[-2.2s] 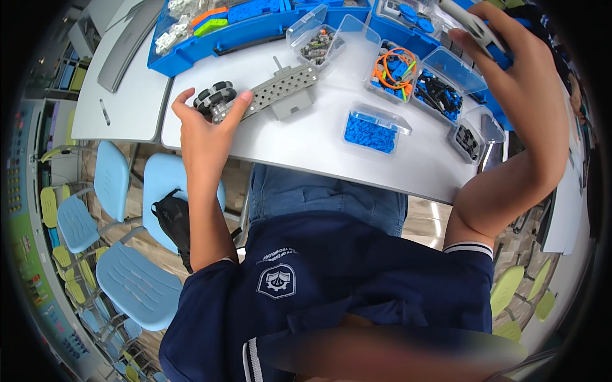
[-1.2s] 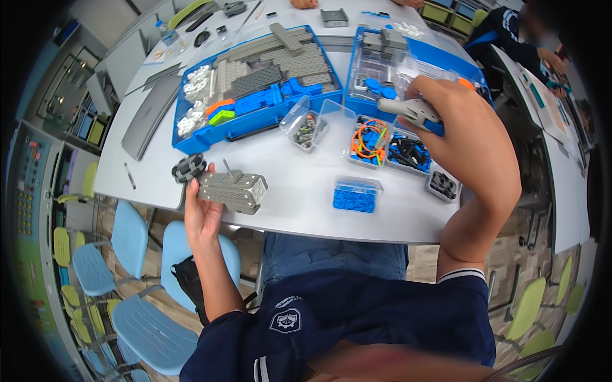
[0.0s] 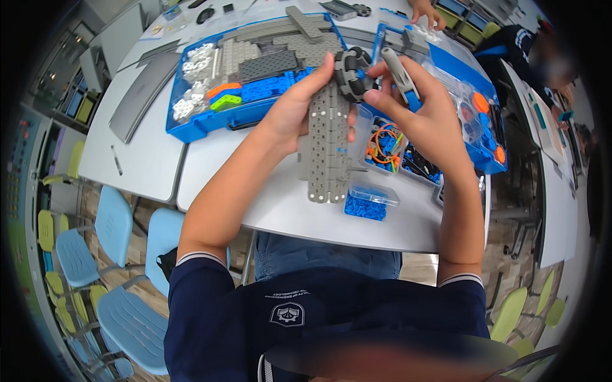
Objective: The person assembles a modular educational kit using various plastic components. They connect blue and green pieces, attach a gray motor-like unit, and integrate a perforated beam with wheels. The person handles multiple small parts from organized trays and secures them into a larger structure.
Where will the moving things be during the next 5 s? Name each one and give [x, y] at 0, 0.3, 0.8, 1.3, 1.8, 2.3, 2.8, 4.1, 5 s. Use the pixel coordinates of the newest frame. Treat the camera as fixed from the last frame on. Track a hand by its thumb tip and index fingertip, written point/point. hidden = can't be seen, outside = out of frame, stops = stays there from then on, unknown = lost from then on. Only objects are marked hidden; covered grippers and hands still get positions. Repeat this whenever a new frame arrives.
gray perforated beam assembly with motor: [328, 138] [321, 145] [337, 127] [386, 99] [368, 106] [371, 110] [365, 107] [362, 96] [377, 9]
black and gray omni wheel: [354, 74] [353, 80] [373, 70] [425, 55] [408, 61] [409, 69] [407, 76] [419, 68] outside
gray pin pliers with blue handles: [403, 81] [387, 81] [395, 70] [443, 56] [429, 59] [429, 70] [426, 80] [444, 71] outside
left hand: [320, 51]/[358, 89] [320, 51]/[360, 90] [347, 47]/[371, 86] [419, 31]/[411, 64] [400, 38]/[394, 67] [412, 40]/[402, 70] [403, 47]/[396, 73] [390, 36]/[402, 68] outside
right hand: [368, 98]/[377, 75] [349, 119]/[376, 45] [359, 90]/[374, 52] [412, 57]/[409, 54] [395, 63]/[394, 63] [404, 60]/[394, 66] [404, 59]/[392, 64] [413, 59]/[408, 62] outside

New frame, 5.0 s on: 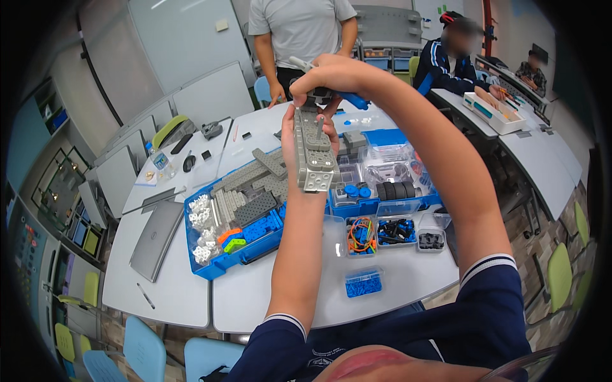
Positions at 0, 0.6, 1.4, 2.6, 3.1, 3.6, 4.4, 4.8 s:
gray perforated beam assembly with motor: [313, 145] [311, 159] [320, 252] [314, 262] [322, 264] [322, 267] [335, 271] [337, 276]
black and gray omni wheel: [322, 93] [322, 99] [341, 201] [328, 214] [330, 211] [331, 212] [336, 212] [334, 217]
gray pin pliers with blue handles: [335, 88] [344, 95] [366, 186] [347, 206] [344, 210] [343, 207] [351, 207] [350, 213]
left hand: [289, 102]/[326, 96] [287, 104]/[316, 106] [306, 191]/[340, 214] [296, 205]/[330, 224] [308, 208]/[333, 224] [304, 212]/[334, 218] [315, 216]/[337, 225] [324, 225]/[340, 231]
right hand: [301, 99]/[311, 100] [305, 101]/[309, 108] [343, 199]/[344, 193] [320, 214]/[320, 203] [323, 219]/[321, 212] [325, 222]/[323, 218] [329, 226]/[329, 214] [331, 236]/[329, 216]

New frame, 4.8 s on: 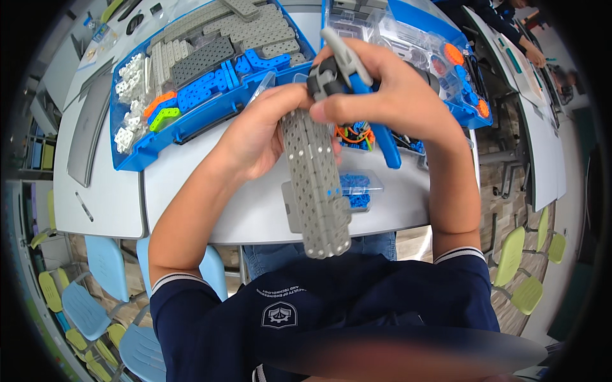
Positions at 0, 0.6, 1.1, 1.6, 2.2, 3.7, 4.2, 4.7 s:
gray perforated beam assembly with motor: [315, 180] [303, 210] [283, 176] [278, 187] [293, 202] [309, 118] [280, 66] [250, 1]
black and gray omni wheel: [328, 84] [328, 122] [319, 110] [318, 106] [313, 122] [354, 2] [419, 5] [403, 11]
gray pin pliers with blue handles: [361, 84] [359, 113] [354, 114] [350, 103] [341, 113] [402, 16] [444, 20] [432, 28]
left hand: [307, 94]/[331, 108] [302, 109]/[332, 128] [298, 85]/[321, 110] [299, 89]/[316, 127] [298, 98]/[326, 131] [315, 0]/[328, 24] outside outside
right hand: [320, 115]/[319, 79] [340, 162]/[325, 107] [328, 150]/[312, 98] [333, 146]/[314, 97] [324, 156]/[313, 101] [340, 20]/[331, 18] outside [399, 29]/outside

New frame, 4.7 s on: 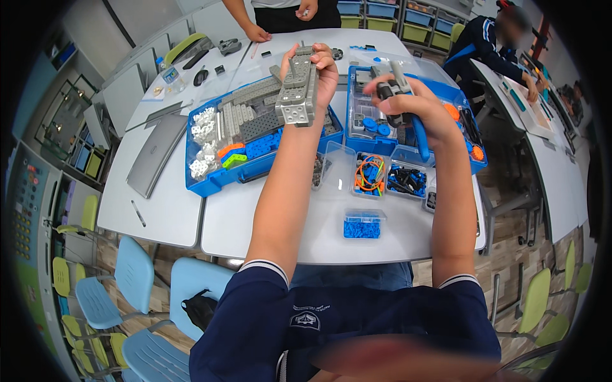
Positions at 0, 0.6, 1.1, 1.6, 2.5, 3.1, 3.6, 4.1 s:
gray perforated beam assembly with motor: [298, 86] [302, 91] [306, 93] [305, 94] [303, 93] [304, 93] [304, 93] [313, 93]
black and gray omni wheel: [389, 93] [357, 70] [365, 70] [365, 70] [364, 80] [363, 82] [364, 85] [376, 89]
gray pin pliers with blue handles: [408, 100] [369, 67] [377, 68] [376, 68] [377, 78] [375, 81] [376, 83] [391, 85]
left hand: [291, 44]/[310, 47] [302, 48]/[317, 52] [312, 51]/[328, 53] [314, 54]/[330, 55] [311, 54]/[323, 55] [310, 55]/[323, 56] [313, 58]/[329, 56] [324, 53]/[341, 54]
right hand: [384, 107]/[368, 87] [356, 85]/[329, 48] [366, 88]/[335, 54] [366, 89]/[337, 55] [366, 98]/[335, 55] [361, 99]/[332, 53] [362, 103]/[334, 56] [374, 106]/[344, 54]

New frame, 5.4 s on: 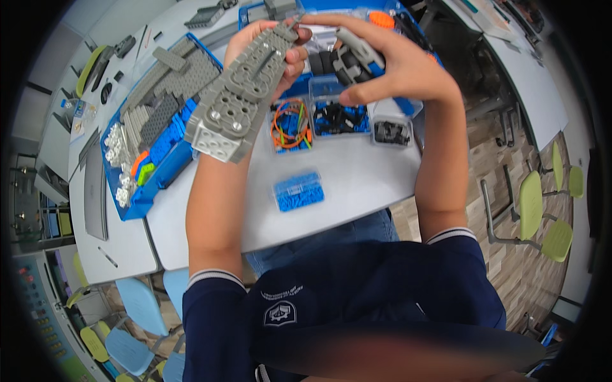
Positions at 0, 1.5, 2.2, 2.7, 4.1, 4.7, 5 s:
gray perforated beam assembly with motor: [243, 88] [229, 179] [195, 196] [242, 180] [250, 170] [216, 199] [231, 195]
black and gray omni wheel: [353, 65] [328, 123] [340, 100] [317, 139] [331, 112] [345, 102] [310, 108]
gray pin pliers with blue handles: [371, 59] [334, 106] [343, 83] [313, 125] [330, 98] [351, 87] [315, 91]
left hand: [266, 21]/[291, 21] [249, 106]/[262, 115] [198, 123]/[216, 128] [250, 111]/[272, 128] [242, 106]/[265, 111] [229, 117]/[273, 118] [238, 120]/[291, 113]
right hand: [344, 98]/[302, 26] [338, 144]/[272, 97] [343, 130]/[286, 73] [332, 154]/[262, 115] [337, 133]/[287, 95] [344, 135]/[323, 92] [308, 147]/[290, 100]

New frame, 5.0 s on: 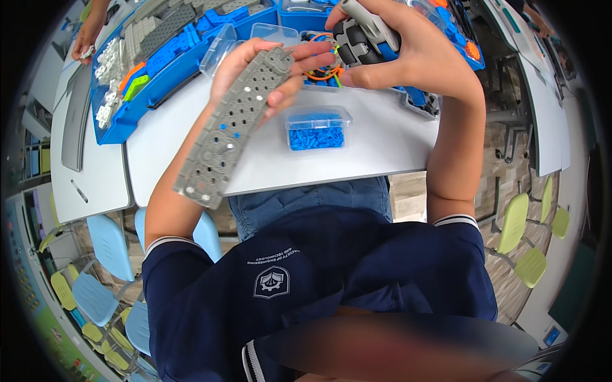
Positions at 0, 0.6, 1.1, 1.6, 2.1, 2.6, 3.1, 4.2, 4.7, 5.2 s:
gray perforated beam assembly with motor: [234, 122] [241, 157] [177, 174] [188, 132] [183, 111] [180, 106] [180, 110] [179, 113] [180, 111] [184, 106]
black and gray omni wheel: [360, 43] [354, 25] [380, 85] [373, 132] [375, 124] stops
gray pin pliers with blue handles: [375, 26] [406, 43] [406, 93] [384, 127] [415, 124] [381, 53] [384, 42] [379, 70] [360, 40] [362, 33]
left hand: [267, 37]/[326, 47] [258, 74]/[302, 72] [148, 108]/[164, 101] [129, 138]/[141, 122] [131, 134]/[135, 114] [145, 125]/[137, 115] [148, 131]/[138, 120] [143, 134]/[136, 122] [153, 132]/[135, 120] [160, 130]/[138, 119]
right hand: [352, 80]/[341, 27] [382, 3]/[307, 3] [366, 108]/[360, 68] [359, 144]/[374, 106] [384, 117]/[396, 104] [368, 59]/[371, 50] [363, 53]/[370, 53] [363, 69]/[362, 62] [328, 44]/[346, 43] [336, 45]/[347, 42]

